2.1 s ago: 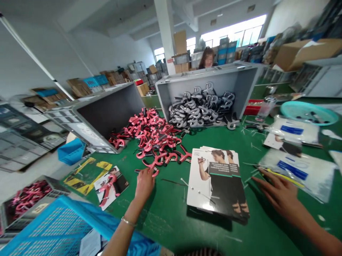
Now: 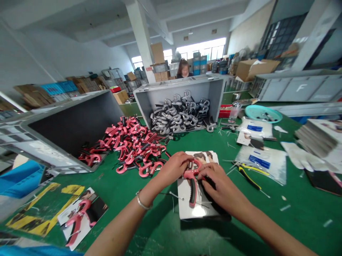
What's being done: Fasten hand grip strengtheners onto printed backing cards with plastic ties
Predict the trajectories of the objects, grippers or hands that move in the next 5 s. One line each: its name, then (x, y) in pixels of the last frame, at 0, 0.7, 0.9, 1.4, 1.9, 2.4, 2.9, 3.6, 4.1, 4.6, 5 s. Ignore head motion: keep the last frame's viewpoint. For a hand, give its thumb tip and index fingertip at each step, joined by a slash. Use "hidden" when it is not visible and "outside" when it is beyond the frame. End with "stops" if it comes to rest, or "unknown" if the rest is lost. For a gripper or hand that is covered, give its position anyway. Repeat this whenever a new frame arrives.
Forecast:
pink hand grip strengthener: (194, 179) (197, 187) (197, 186) (197, 187) (197, 188) (201, 180) (194, 185) (195, 180) (195, 181) (197, 180) (197, 179)
printed backing card: (199, 195) (199, 195) (199, 195) (199, 195) (199, 195) (199, 195) (198, 189) (197, 190) (198, 188) stops
white plastic zip tie: (186, 200) (186, 200) (186, 200) (186, 200) (186, 200) hidden hidden (189, 198) (191, 193) (196, 196) (195, 197)
white plastic zip tie: (192, 167) (195, 176) (194, 172) (195, 175) (196, 174) (196, 173) (194, 181) (195, 174) stops
left hand: (189, 161)/(197, 161) (195, 170)/(198, 170) (194, 171)/(196, 173) (195, 173)/(196, 173) (194, 177)/(198, 177) (203, 195)/(205, 194) (193, 209)/(186, 195) (186, 198)/(188, 194) (188, 194)/(188, 191) (196, 196)/(198, 195) (194, 197)/(195, 200)
right hand: (205, 178)/(199, 179) (199, 183)/(198, 186) (197, 174)/(197, 179) (199, 180)/(198, 184) (198, 178)/(197, 183) (199, 174)/(192, 167) (204, 196)/(201, 196) (195, 196)/(196, 200) (200, 192)/(200, 195) (200, 193)/(205, 199) (198, 196)/(201, 200)

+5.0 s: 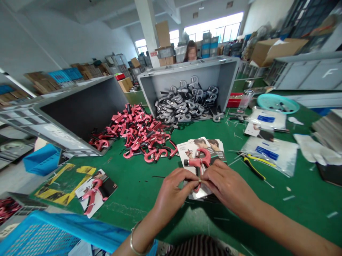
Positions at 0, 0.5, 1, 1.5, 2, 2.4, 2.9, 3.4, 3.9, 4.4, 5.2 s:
pink hand grip strengthener: (201, 164) (202, 165) (201, 164) (200, 163) (192, 170) (187, 166) (210, 160) (218, 145) (219, 148) stops
printed backing card: (202, 171) (202, 171) (202, 172) (202, 172) (196, 173) (189, 172) (215, 164) (221, 148) (219, 151) stops
yellow and black cutting pliers: (253, 162) (253, 162) (253, 162) (253, 162) (253, 162) (253, 160) (250, 165) (258, 169) (245, 159) (243, 157) (236, 165)
white plastic zip tie: (199, 180) (200, 179) (199, 180) (193, 180) (180, 182) (173, 170) (200, 169) (209, 156) (212, 161) stops
white plastic zip tie: (201, 161) (202, 162) (202, 162) (200, 161) (193, 165) (190, 160) (213, 155) (218, 141) (219, 145) stops
left hand: (197, 181)/(198, 183) (198, 180)/(198, 182) (198, 182)/(198, 186) (194, 188)/(194, 179) (177, 178)/(173, 172) (178, 166)/(175, 161) (201, 160)/(204, 167) (214, 149)/(212, 144) (215, 151)/(211, 143) (215, 152)/(212, 143) (213, 152)/(213, 145)
right hand: (202, 179)/(204, 184) (203, 179)/(204, 184) (201, 182)/(204, 185) (201, 181)/(201, 185) (255, 171)/(261, 165) (255, 169)/(257, 158) (257, 175)/(252, 165) (259, 175)/(246, 167) (255, 165)/(242, 143) (253, 164)/(237, 148) (247, 168)/(231, 148)

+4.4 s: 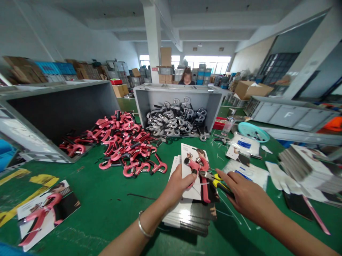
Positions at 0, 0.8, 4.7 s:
pink hand grip strengthener: (199, 171) (198, 173) (49, 211)
printed backing card: (199, 174) (198, 177) (48, 216)
yellow and black cutting pliers: (220, 182) (213, 190) (220, 241)
right hand: (229, 190)/(216, 171) (223, 193)/(211, 172) (245, 203)/(244, 205)

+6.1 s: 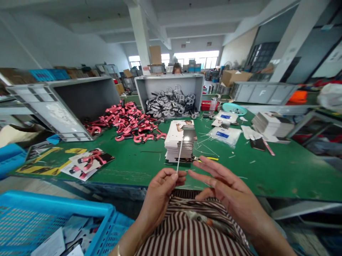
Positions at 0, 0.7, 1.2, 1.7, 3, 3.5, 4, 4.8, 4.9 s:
printed backing card: (181, 132) (181, 132) (181, 132) (176, 129) (167, 138) (168, 139) (166, 137) (163, 134) (164, 133)
white plastic zip tie: (180, 156) (185, 154) (185, 154) (200, 130) (164, 125) (163, 126) (162, 125) (159, 123) (162, 122)
left hand: (176, 174)/(176, 175) (171, 169)/(172, 170) (177, 161)/(177, 166) (170, 126)/(171, 128) (159, 140)/(160, 140) (163, 131)/(163, 131) (161, 129)/(160, 128) (159, 128)/(160, 129) (161, 127)/(162, 128)
right hand: (212, 178)/(206, 159) (186, 172)/(180, 160) (180, 157)/(181, 162) (194, 133)/(192, 138) (165, 124)/(165, 125) (164, 125)/(164, 126) (165, 126)/(162, 127) (198, 130)/(197, 130) (203, 136)/(200, 136)

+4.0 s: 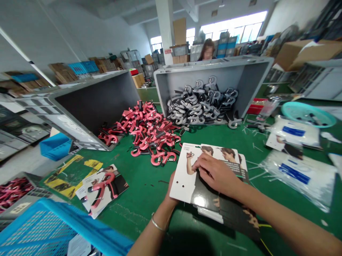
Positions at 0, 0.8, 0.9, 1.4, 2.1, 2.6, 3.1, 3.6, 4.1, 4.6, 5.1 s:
printed backing card: (197, 178) (195, 176) (197, 174) (202, 169) (217, 191) (216, 193) (218, 195) (217, 195) (218, 194) (207, 173) (216, 175)
pink hand grip strengthener: (160, 157) (160, 157) (160, 157) (160, 157) (160, 157) (160, 157) (160, 157) (160, 157) (160, 157) (160, 157) (152, 148)
white plastic zip tie: (194, 166) (187, 156) (191, 155) (198, 150) hidden hidden hidden hidden hidden (190, 155) (199, 159)
white plastic zip tie: hidden (255, 164) (255, 164) (259, 159) (204, 144) (194, 159) (193, 160) (190, 163) (189, 165) (210, 184) (216, 193)
left hand: (191, 168)/(187, 160) (189, 174)/(189, 164) (192, 171)/(192, 163) (181, 179)/(183, 176) (185, 165)/(189, 162) (187, 168)/(188, 163) (185, 183)/(187, 182) (193, 173)/(190, 166) (184, 164)/(186, 161) (163, 171)/(167, 166) (161, 153)/(162, 154)
right hand: (199, 169)/(194, 171) (256, 171)/(250, 168) (259, 178)/(253, 176) (263, 163)/(262, 164) (199, 149)/(199, 151) (192, 160)/(190, 162) (192, 160)/(192, 162) (195, 162)/(190, 165) (191, 166)/(190, 168) (220, 176)/(215, 176) (230, 177)/(224, 175)

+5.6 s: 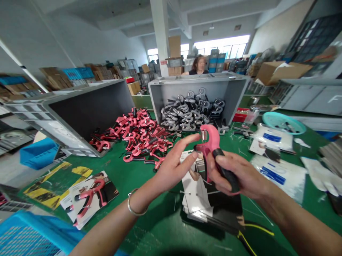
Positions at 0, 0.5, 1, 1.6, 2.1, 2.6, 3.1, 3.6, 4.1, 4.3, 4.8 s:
pink hand grip strengthener: (212, 151) (202, 175) (204, 182) (202, 182) (203, 182) (206, 178) (202, 184) (201, 179) (204, 169) stops
white plastic zip tie: (190, 164) (195, 165) (200, 171) (199, 170) (200, 170) (199, 168) (197, 176) (200, 173) hidden hidden hidden
white plastic zip tie: (197, 195) (197, 195) (197, 195) (197, 195) (197, 195) (196, 195) (196, 196) (195, 196) (196, 188) (198, 185) (198, 182)
left hand: (199, 156)/(203, 138) (192, 175)/(194, 169) (200, 169)/(202, 169) (199, 168)/(200, 168) (200, 170)/(202, 171) (211, 187)/(212, 189) (213, 219)/(198, 197) (191, 198)/(193, 198) (195, 180)/(196, 179) (194, 182)/(197, 178) (198, 178)/(200, 176)
right hand: (212, 158)/(210, 169) (210, 169)/(205, 169) (204, 177)/(204, 180) (203, 176)/(204, 181) (203, 175)/(203, 180) (203, 171)/(201, 172) (212, 195)/(210, 198) (207, 188)/(204, 191) (205, 172)/(206, 177) (207, 175)/(207, 179) (208, 177)/(204, 181)

